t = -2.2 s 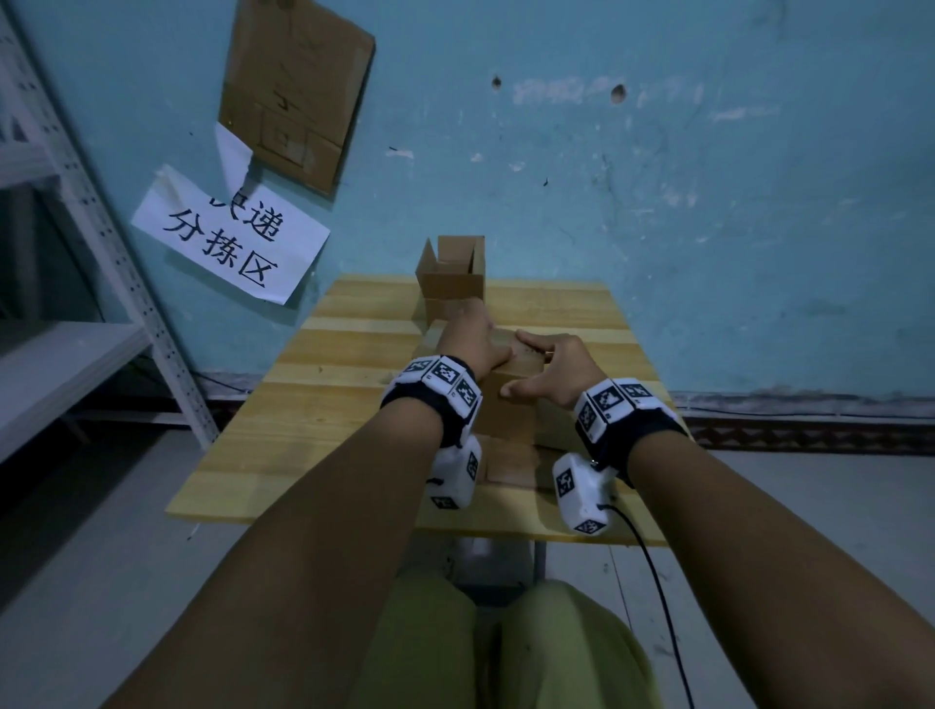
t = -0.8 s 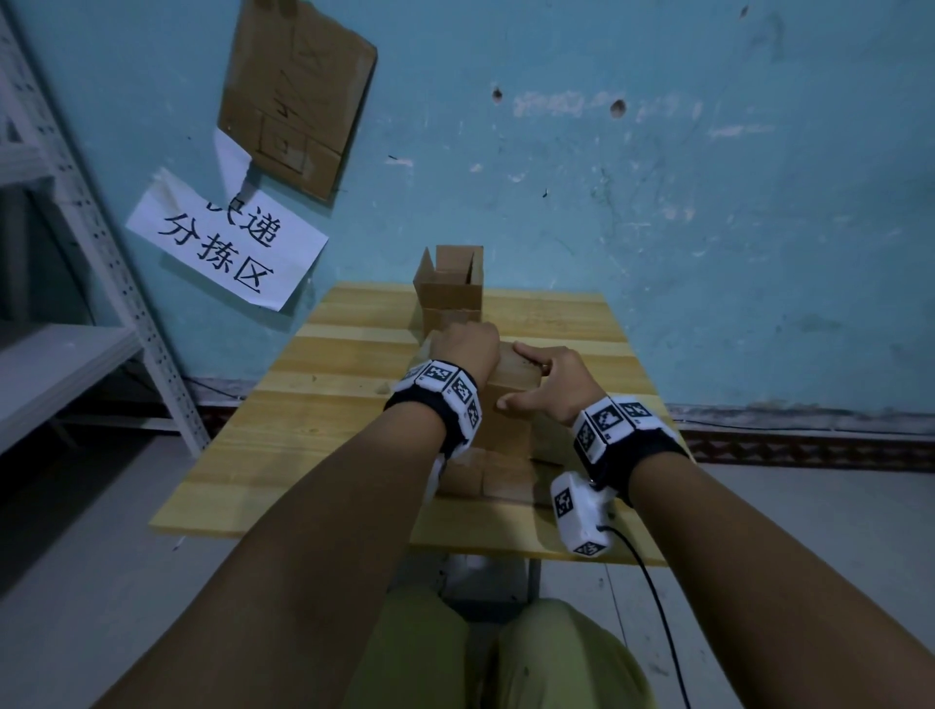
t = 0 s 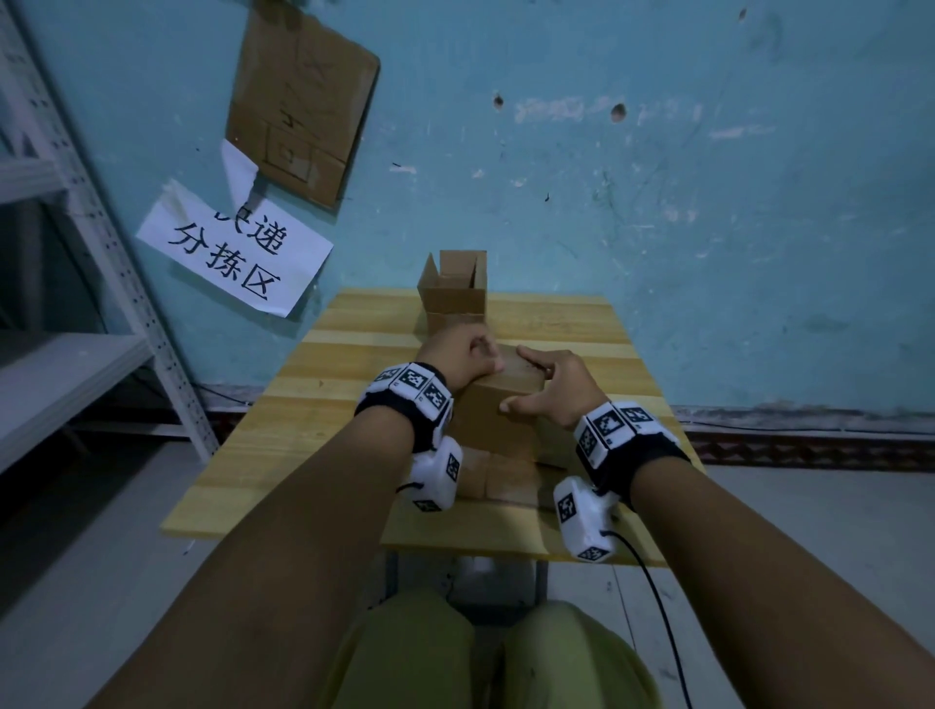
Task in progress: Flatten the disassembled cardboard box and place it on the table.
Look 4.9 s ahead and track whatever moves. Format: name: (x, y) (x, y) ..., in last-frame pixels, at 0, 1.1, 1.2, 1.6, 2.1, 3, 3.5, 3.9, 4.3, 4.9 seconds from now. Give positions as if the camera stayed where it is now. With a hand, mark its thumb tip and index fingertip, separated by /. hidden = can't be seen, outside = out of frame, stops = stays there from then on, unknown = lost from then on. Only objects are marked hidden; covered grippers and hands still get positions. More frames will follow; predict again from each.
left hand: (504, 365)/(499, 363) (495, 347)/(477, 358) (498, 341)/(483, 367) (473, 342)/(480, 351) (493, 355)/(460, 354) (471, 348)/(457, 360) (490, 341)/(469, 357) (487, 351)/(459, 352) (466, 347)/(453, 353) (474, 338)/(468, 360)

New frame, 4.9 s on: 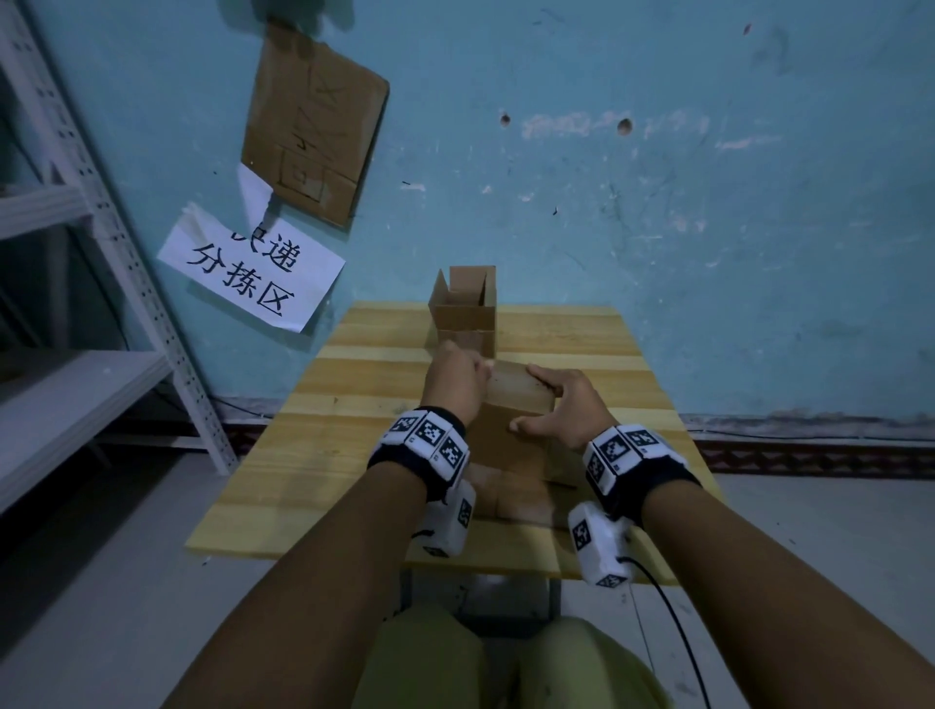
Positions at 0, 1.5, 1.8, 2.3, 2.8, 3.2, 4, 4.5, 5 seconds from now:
left hand: (485, 358)/(479, 379) (478, 376)/(474, 377) (486, 378)/(475, 377) (478, 360)/(460, 359) (457, 355)/(450, 340) (466, 360)/(436, 363) (442, 356)/(434, 377) (447, 359)/(439, 367) (443, 363)/(449, 344)

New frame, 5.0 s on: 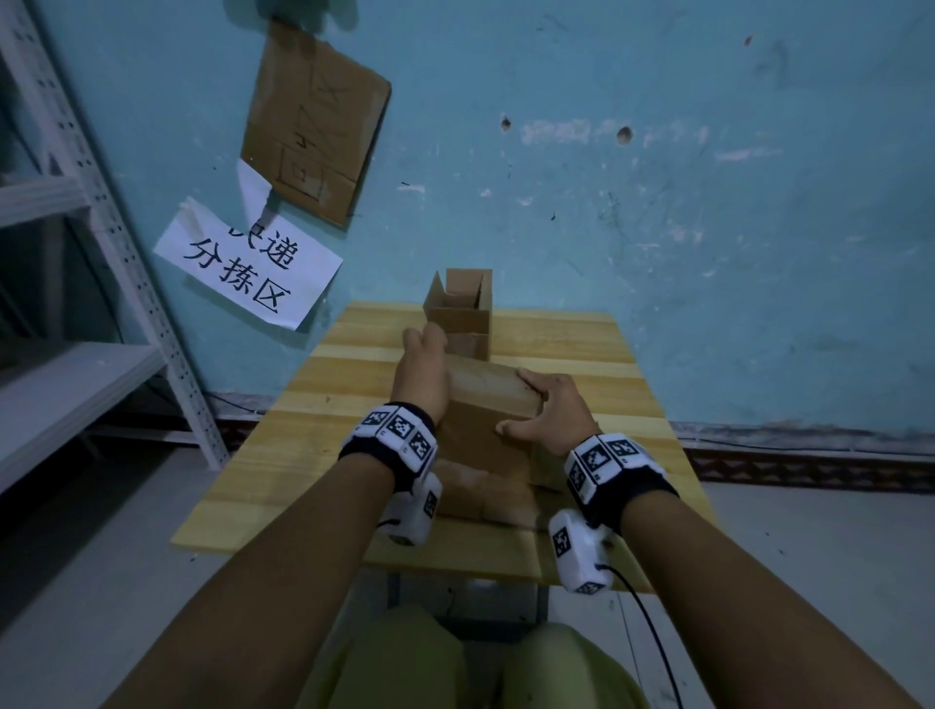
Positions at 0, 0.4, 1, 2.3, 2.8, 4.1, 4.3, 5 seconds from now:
wide brown cardboard box: (484, 418) (480, 415) (474, 413) (473, 411) (475, 409) (475, 415) (473, 415) (503, 426)
strip of clear packing tape: hidden hidden (414, 376) (416, 376) (408, 397) (361, 397) hidden hidden
left hand: (435, 365)/(442, 346) (437, 359)/(424, 368) (410, 376)/(408, 376) (421, 369)/(416, 389) (408, 400)/(403, 403) (355, 385)/(368, 392) (422, 376)/(420, 352) (456, 410)/(442, 397)
right hand: (491, 429)/(518, 372) (490, 427)/(518, 371) (496, 428)/(522, 370) (494, 427)/(520, 368) (495, 427)/(520, 369) (491, 429)/(520, 373) (498, 429)/(518, 370) (532, 437)/(541, 369)

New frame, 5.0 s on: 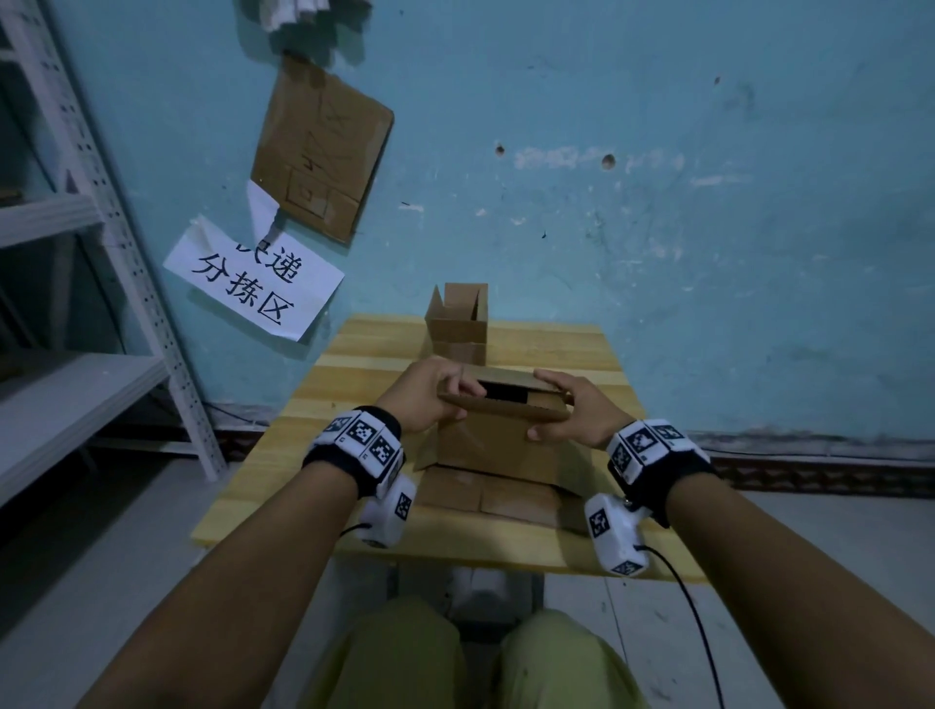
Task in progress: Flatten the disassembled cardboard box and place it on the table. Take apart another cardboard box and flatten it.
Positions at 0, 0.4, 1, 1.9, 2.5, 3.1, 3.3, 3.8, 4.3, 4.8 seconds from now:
wide brown cardboard box: (501, 425) (500, 425) (499, 420) (505, 409) (499, 374) (497, 365) (497, 366) (509, 386) (512, 442) (510, 456)
left hand: (458, 411)/(447, 398) (458, 417)/(479, 411) (468, 422)/(491, 392) (466, 427)/(448, 341) (458, 344)/(412, 305) (440, 377)/(429, 360) (444, 368)/(428, 359) (447, 369)/(419, 354) (446, 453)/(448, 435) (449, 466)/(444, 440)
right hand: (527, 435)/(535, 374) (523, 424)/(516, 369) (524, 432)/(511, 394) (536, 428)/(556, 356) (548, 361)/(564, 329) (553, 379)/(560, 363) (548, 373)/(561, 363) (566, 384)/(582, 403) (562, 451)/(580, 421) (549, 469)/(548, 440)

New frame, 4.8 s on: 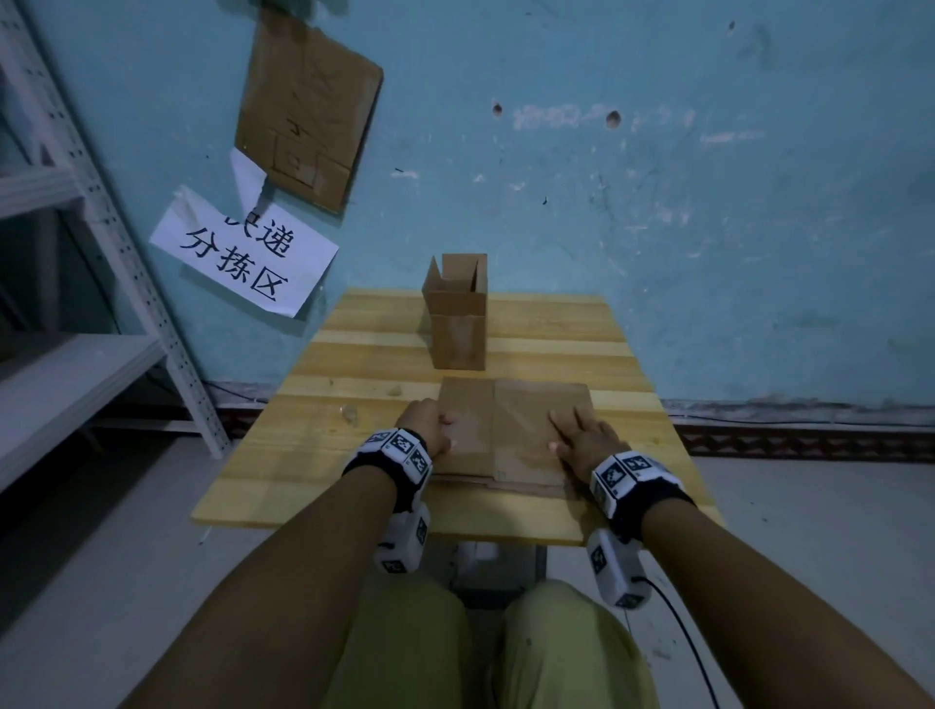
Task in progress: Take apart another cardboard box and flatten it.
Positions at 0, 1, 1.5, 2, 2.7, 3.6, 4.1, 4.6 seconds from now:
narrow brown cardboard box: (457, 316) (461, 305) (450, 283) (491, 268) (495, 311) (531, 368) (527, 371) (522, 372)
left hand: (449, 442)/(445, 416) (443, 308)/(451, 290) (414, 226)/(415, 238) (399, 271)/(411, 278) (436, 256)/(440, 263) (497, 327)/(496, 325) (506, 320)/(504, 328) (503, 317)/(503, 326)
right hand: (551, 443)/(550, 413) (523, 382)/(507, 363) (514, 382)/(509, 357) (506, 346)/(551, 297) (520, 338)/(541, 276) (527, 345)/(532, 300) (531, 326)/(524, 304) (530, 330)/(524, 313)

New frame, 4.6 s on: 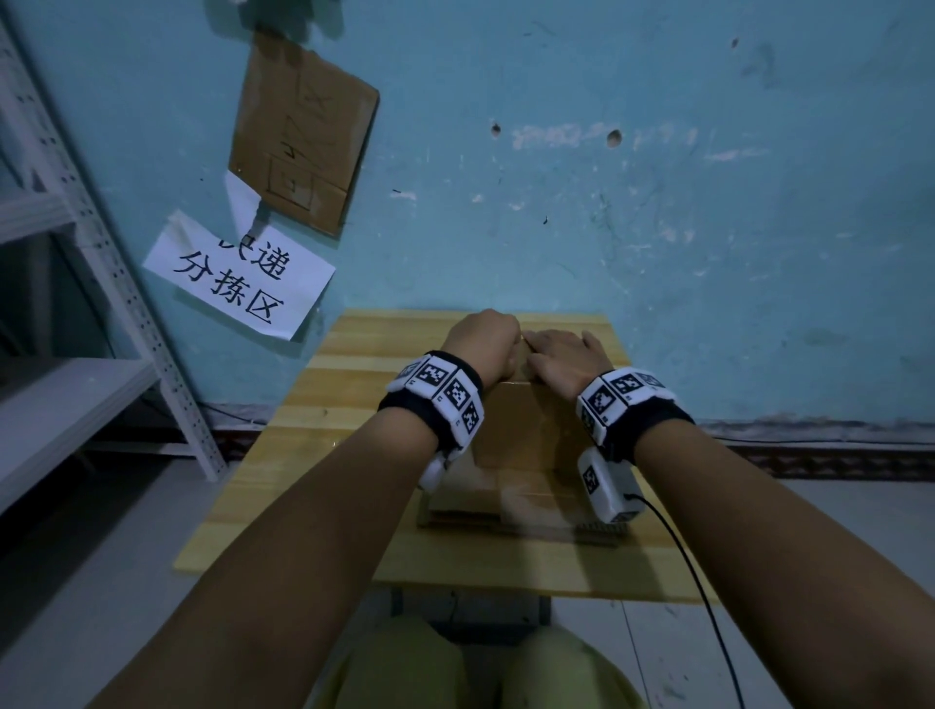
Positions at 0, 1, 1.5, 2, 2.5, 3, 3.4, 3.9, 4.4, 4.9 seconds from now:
left hand: (503, 352)/(503, 360) (520, 350)/(517, 347) (520, 358)/(509, 360) (513, 357)/(503, 356) (489, 342)/(497, 341) (505, 331)/(504, 342) (499, 338)/(503, 346) (503, 335)/(503, 339) (503, 332)/(501, 336) (500, 352)/(512, 330)

